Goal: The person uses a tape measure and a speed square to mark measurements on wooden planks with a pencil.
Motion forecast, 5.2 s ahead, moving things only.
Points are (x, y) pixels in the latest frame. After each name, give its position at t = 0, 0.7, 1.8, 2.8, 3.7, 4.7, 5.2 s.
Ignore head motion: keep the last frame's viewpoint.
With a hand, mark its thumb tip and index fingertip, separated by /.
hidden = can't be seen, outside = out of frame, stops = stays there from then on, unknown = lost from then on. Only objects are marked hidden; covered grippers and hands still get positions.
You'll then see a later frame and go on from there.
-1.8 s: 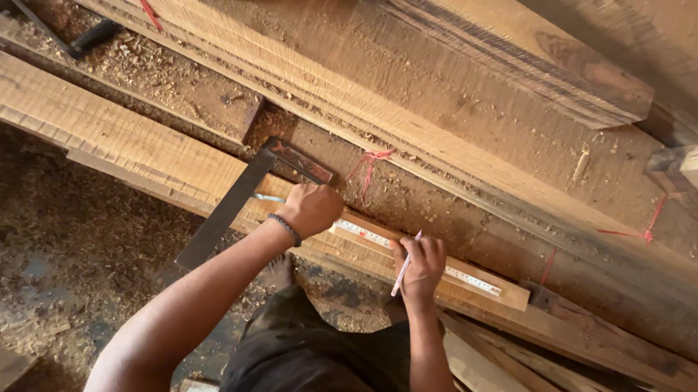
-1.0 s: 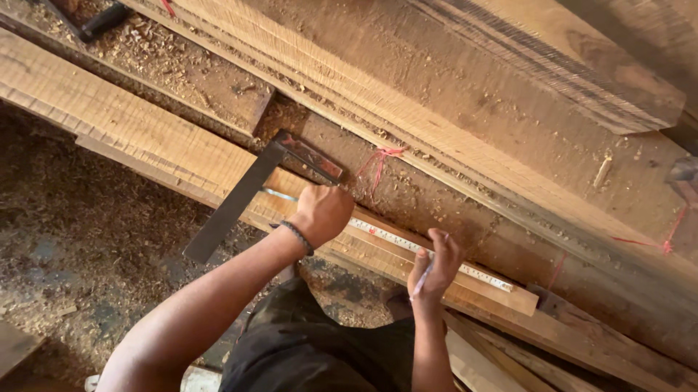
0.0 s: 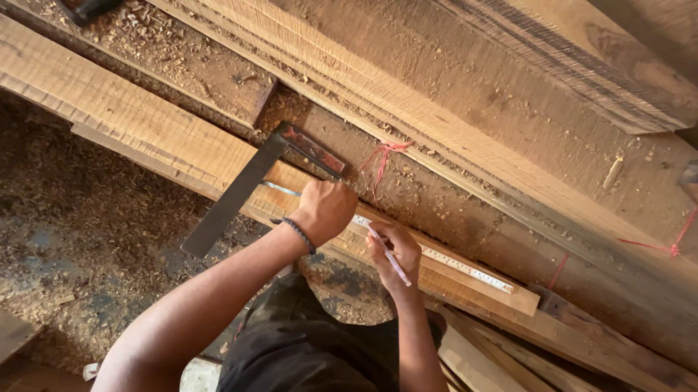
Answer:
teal tape measure: (359, 220) (361, 221) (362, 220) (362, 220) (352, 217) (277, 142) (427, 40)
pale purple pencil: (390, 257) (395, 258) (394, 253) (394, 253) (420, 278) (441, 345) (418, 339)
left hand: (343, 206)/(339, 210) (344, 205)/(340, 208) (345, 206)/(339, 210) (344, 208)/(338, 212) (328, 195)/(320, 196) (321, 133)/(300, 71) (417, 50)/(469, 37)
right hand: (369, 238)/(373, 228) (370, 238)/(371, 229) (370, 237)/(371, 227) (371, 234)/(370, 227) (404, 256)/(401, 245) (436, 319)/(439, 306) (410, 311)/(414, 299)

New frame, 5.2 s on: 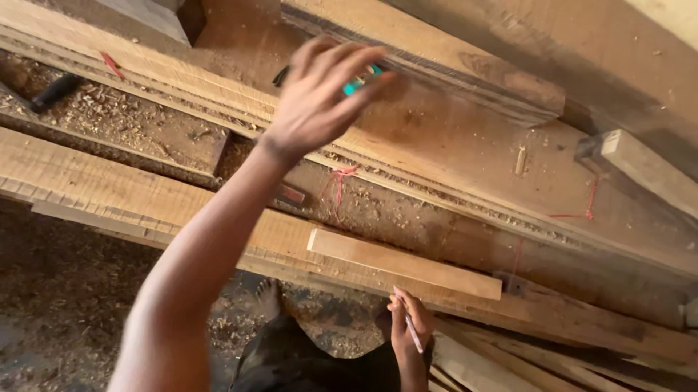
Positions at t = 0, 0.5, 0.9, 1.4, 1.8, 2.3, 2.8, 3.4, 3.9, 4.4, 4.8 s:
teal tape measure: (359, 81) (361, 64) stops
metal try square with red handle: (288, 195) (225, 203) (194, 174) (401, 324) (486, 362) (427, 377) (450, 288) (440, 293) stops
pale purple pencil: (410, 324) (391, 296) (386, 250) (445, 378) outside hidden hidden hidden hidden hidden (448, 366)
left hand: (354, 88)/(386, 75) (205, 261)/(179, 261) (39, 235)/(10, 243) (446, 231)/(466, 238) outside/(528, 348) (434, 390)/(452, 377) (469, 262)/(459, 247) (456, 298)/(477, 261) (450, 296)/(476, 259) (452, 295)/(473, 259) (450, 294)/(469, 259)
right hand: (398, 302)/(400, 291) (382, 279)/(379, 251) (338, 268)/(387, 201) (394, 378)/(387, 365) (464, 374)/(450, 368) outside (428, 335)/(417, 340) (428, 323)/(414, 327) (432, 324)/(418, 326) (437, 341)/(431, 333) (440, 337)/(423, 337)

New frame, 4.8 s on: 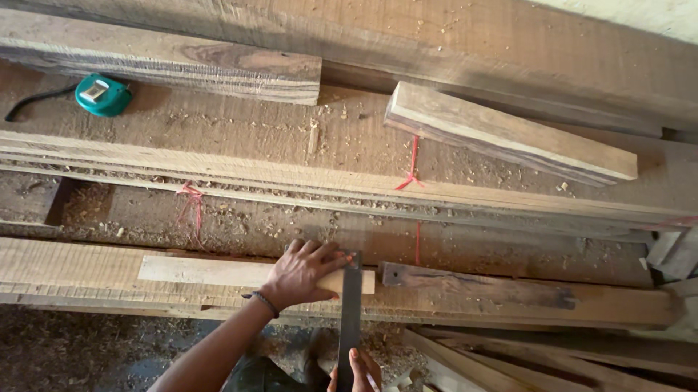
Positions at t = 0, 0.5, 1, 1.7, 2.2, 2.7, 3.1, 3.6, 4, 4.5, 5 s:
right hand: (356, 349)/(345, 352) (355, 349)/(341, 358) (355, 350)/(342, 359) (356, 350)/(343, 362) (357, 351)/(344, 363) (357, 351)/(344, 367) (357, 351)/(344, 366) (358, 349)/(345, 361) (359, 350)/(345, 363) (359, 352)/(346, 368) (362, 354)/(361, 363)

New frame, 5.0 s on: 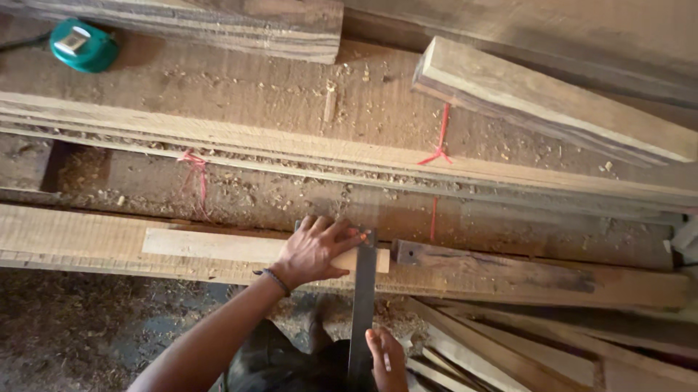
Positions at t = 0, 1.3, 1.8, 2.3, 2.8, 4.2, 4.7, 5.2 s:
pale purple pencil: (386, 359) (401, 281) (399, 280) (398, 295) (399, 302) (382, 339) (404, 326) (408, 313)
right hand: (369, 332)/(367, 339) (388, 269)/(391, 253) (387, 267)/(390, 254) (390, 281)/(387, 268) (389, 288)/(389, 274) (373, 322)/(369, 307) (394, 315)/(394, 300) (398, 303)/(399, 287)

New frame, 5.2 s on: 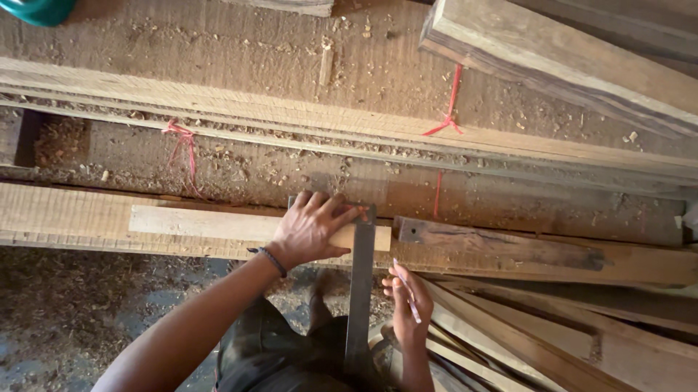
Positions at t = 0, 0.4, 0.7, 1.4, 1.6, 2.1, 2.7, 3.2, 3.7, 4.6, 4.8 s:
metal try square with red handle: (362, 261) (365, 264) (365, 263) (364, 263) (365, 261) (364, 260) (364, 260) (364, 261) (364, 260) (341, 253) (244, 284)
pale purple pencil: (408, 293) (416, 290) (420, 291) (401, 278) (397, 276) (395, 281) (392, 284) (392, 286) (421, 305) (354, 361) outside
left hand: (345, 255)/(363, 207) (346, 256)/(365, 210) (345, 255)/(363, 208) (345, 257)/(362, 207) (345, 256)/(361, 209) (343, 256)/(361, 208) (346, 252)/(362, 207) (344, 254)/(361, 208) (345, 252)/(361, 209) (178, 246)/(166, 197) (190, 235)/(182, 197)
right hand: (398, 282)/(399, 266) (406, 276)/(406, 259) (409, 275)/(410, 258) (388, 264)/(393, 250) (385, 261)/(388, 248) (384, 263)/(387, 253) (382, 265)/(386, 257) (382, 267)/(385, 257) (418, 294)/(422, 278) (335, 324)/(324, 327) (240, 367)/(233, 365)

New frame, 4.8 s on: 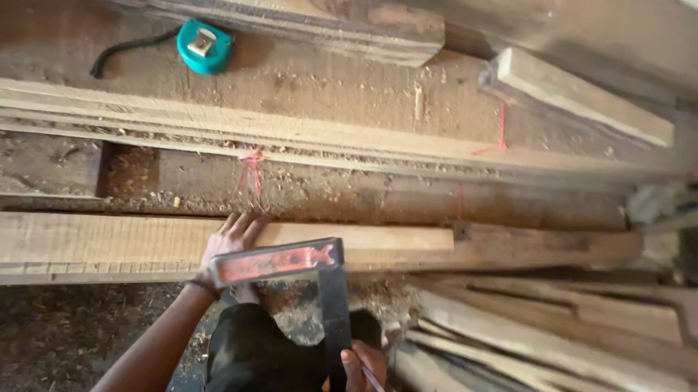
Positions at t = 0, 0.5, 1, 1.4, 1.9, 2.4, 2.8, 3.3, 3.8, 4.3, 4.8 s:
metal try square with red handle: (332, 285) (331, 264) (304, 244) (276, 253) (233, 292) (275, 285) (274, 257) (271, 261) (279, 255) stops
pale purple pencil: (370, 376) (357, 364) (330, 332) (312, 332) (315, 339) (389, 292) (373, 257) (377, 256) (369, 250) (363, 246) (362, 249)
left hand: (272, 251)/(263, 218) (275, 255)/(268, 229) (235, 273)/(208, 212) (142, 247)/(122, 186) (314, 224)/(299, 207) (346, 223)/(330, 205) (333, 229)/(328, 218) (337, 229)/(319, 222) (323, 224)/(319, 218) (324, 229)/(319, 222) (326, 230)/(321, 217)
right hand: (348, 352)/(333, 356) (334, 325)/(323, 337) (308, 302)/(297, 304) (286, 310)/(274, 313) (307, 307)/(305, 299) (384, 264)/(386, 254) (344, 264)/(367, 230) (347, 267)/(364, 234) (355, 231)/(356, 226) stops

